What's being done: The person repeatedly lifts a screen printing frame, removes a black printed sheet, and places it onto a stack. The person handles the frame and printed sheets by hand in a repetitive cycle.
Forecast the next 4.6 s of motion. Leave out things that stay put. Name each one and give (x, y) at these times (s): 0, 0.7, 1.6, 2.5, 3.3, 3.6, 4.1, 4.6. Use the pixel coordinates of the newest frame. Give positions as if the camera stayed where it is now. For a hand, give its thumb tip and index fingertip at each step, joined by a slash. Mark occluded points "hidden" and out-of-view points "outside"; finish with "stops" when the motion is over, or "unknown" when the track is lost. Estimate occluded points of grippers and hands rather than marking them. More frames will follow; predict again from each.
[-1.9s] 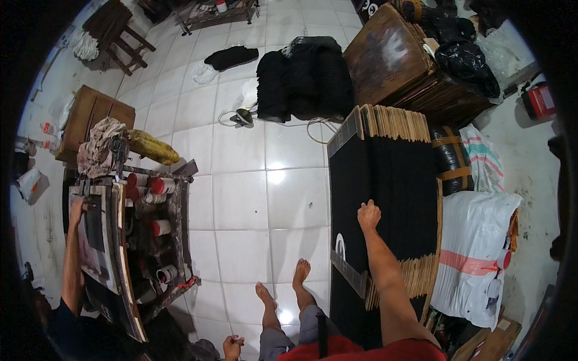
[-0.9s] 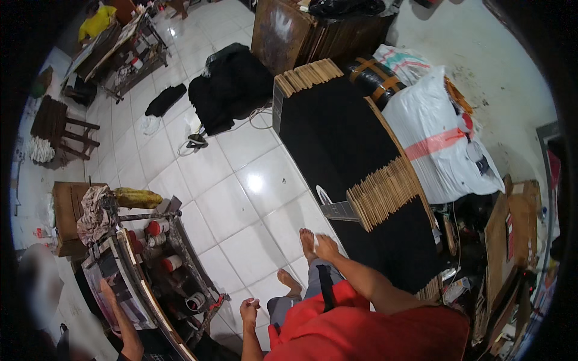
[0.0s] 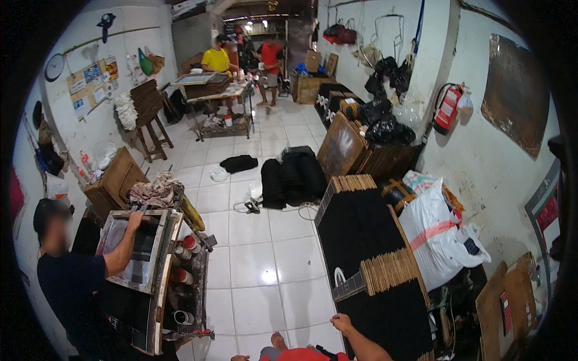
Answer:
left hand: (248, 356)/(248, 358) outside outside (158, 360)/outside (216, 337)/(216, 338) (229, 351)/(229, 350) (234, 359)/(234, 357) (232, 351)/(233, 354)
right hand: (329, 320)/(332, 319) (333, 337)/(334, 338) (302, 339)/(302, 339) (194, 318)/(196, 315) (308, 346)/(310, 348) (319, 336)/(320, 340) (308, 339)/(307, 341) (321, 348)/(322, 348)

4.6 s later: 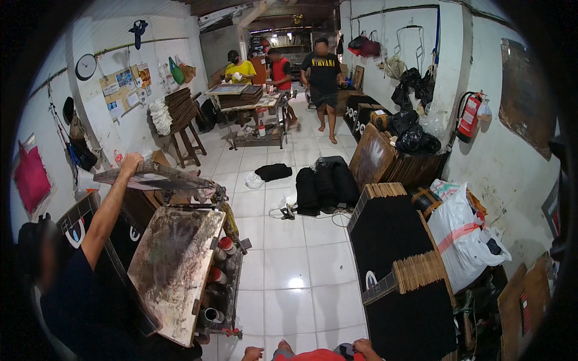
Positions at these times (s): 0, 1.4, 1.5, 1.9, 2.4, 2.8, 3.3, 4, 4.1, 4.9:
board with black printed sheet: (104, 280) (104, 280) (104, 280) (171, 279) (164, 271) (236, 297) (334, 259) (366, 326) (370, 329) (401, 313)
left hand: (263, 348)/(263, 351) outside outside (192, 355)/(195, 353) (184, 358)/(183, 360) (175, 321)/(165, 318) (233, 189)/(221, 195) (359, 327)/(353, 313) (359, 334)/(355, 321) outside
right hand: (351, 346)/(352, 346) (371, 344)/(370, 344) (359, 342)/(358, 340) (236, 307)/(237, 306) (216, 288)/(214, 284) (305, 321)/(301, 310) (383, 346)/(378, 332) (367, 355)/(374, 344) (368, 350)/(374, 339) (374, 341)/(376, 341)

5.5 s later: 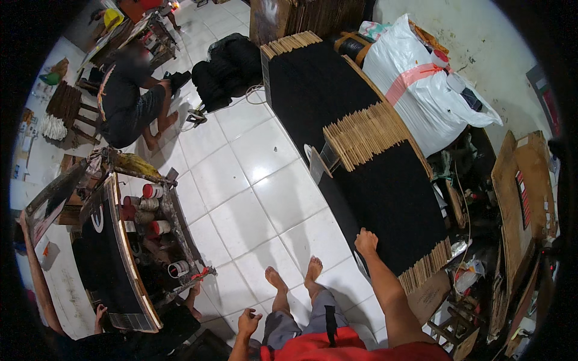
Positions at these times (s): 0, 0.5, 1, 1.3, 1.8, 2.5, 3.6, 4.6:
board with black printed sheet: (345, 217) (348, 216) (348, 217) (348, 216) (348, 216) (354, 220) (345, 232) (345, 232)
left hand: (261, 315)/(254, 312) (260, 324)/(253, 321) (259, 319)/(252, 316) (258, 322)/(252, 320) (259, 321)/(252, 320) (264, 318)/(257, 316) (264, 314)/(263, 315) (193, 328)/(193, 328)
right hand: (360, 236)/(363, 234) (367, 231)/(371, 230) (370, 232)/(374, 230) (371, 231)/(376, 230) (372, 232)/(377, 231) (373, 240)/(380, 237) (328, 252)/(329, 251) (278, 261)/(280, 259)

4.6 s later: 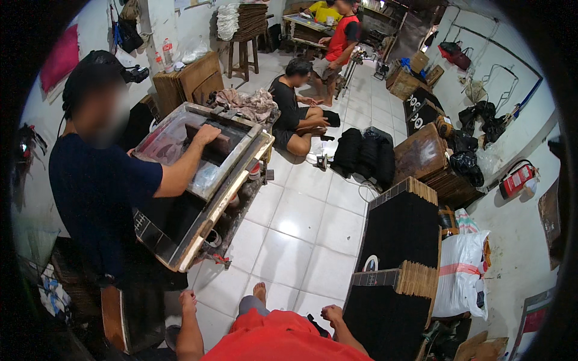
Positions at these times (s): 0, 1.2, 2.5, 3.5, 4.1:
board with black printed sheet: (185, 203) (187, 188) (345, 222) (409, 275) (383, 276)
left hand: (192, 292)/(192, 292) (171, 267)/(173, 271) (281, 161)/(267, 144) (425, 273)/(421, 256) (391, 286)/(395, 278)
right hand: (323, 309)/(324, 309) (297, 286)/(298, 286) (377, 306)/(377, 290) (411, 312)/(420, 304) (386, 294)/(388, 291)

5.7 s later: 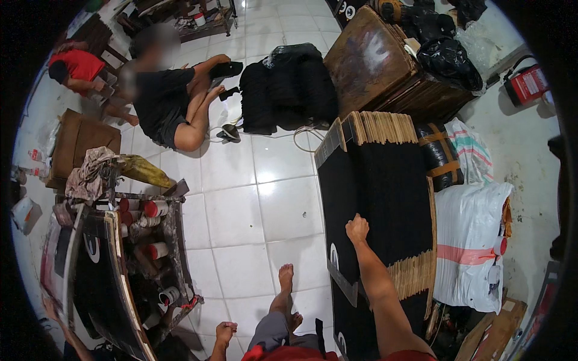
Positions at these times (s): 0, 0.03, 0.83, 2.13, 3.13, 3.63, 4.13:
board with black printed sheet: (341, 212) (342, 212) (339, 202) (339, 207) (331, 204) stops
left hand: (236, 325)/(234, 326) (236, 324)/(234, 325) (229, 319)/(229, 319) (208, 295)/(208, 296) (230, 328)/(229, 327) outside outside
right hand: (352, 221)/(356, 219) (352, 220)/(356, 218) (351, 214)/(358, 209) (362, 285)/(362, 285) (319, 319)/(321, 312) (343, 342)/(347, 339) (308, 331)/(309, 328)

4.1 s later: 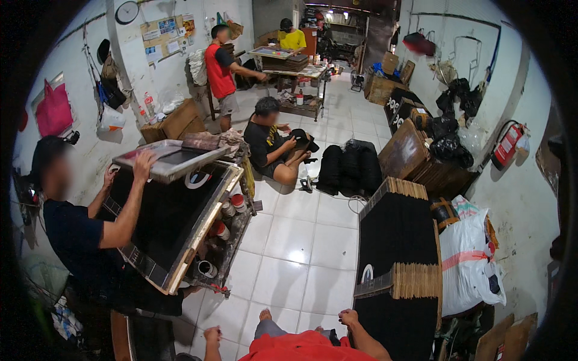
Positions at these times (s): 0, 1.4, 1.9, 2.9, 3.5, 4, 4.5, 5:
board with black printed sheet: (172, 221) (228, 254) (312, 233) (338, 313) (331, 323) (355, 328) (362, 329) (368, 325)
left hand: (218, 326)/(218, 328) (161, 287)/(152, 286) (223, 181)/(208, 173) (335, 328)/(337, 316) (274, 334)/(274, 323) outside outside outside
right hand: (338, 316)/(339, 315) (275, 266)/(272, 253) (389, 330)/(390, 311) (341, 358)/(352, 349) (343, 345)/(345, 344) (360, 345)/(362, 344) (372, 343)/(374, 344) (376, 341)/(380, 341)

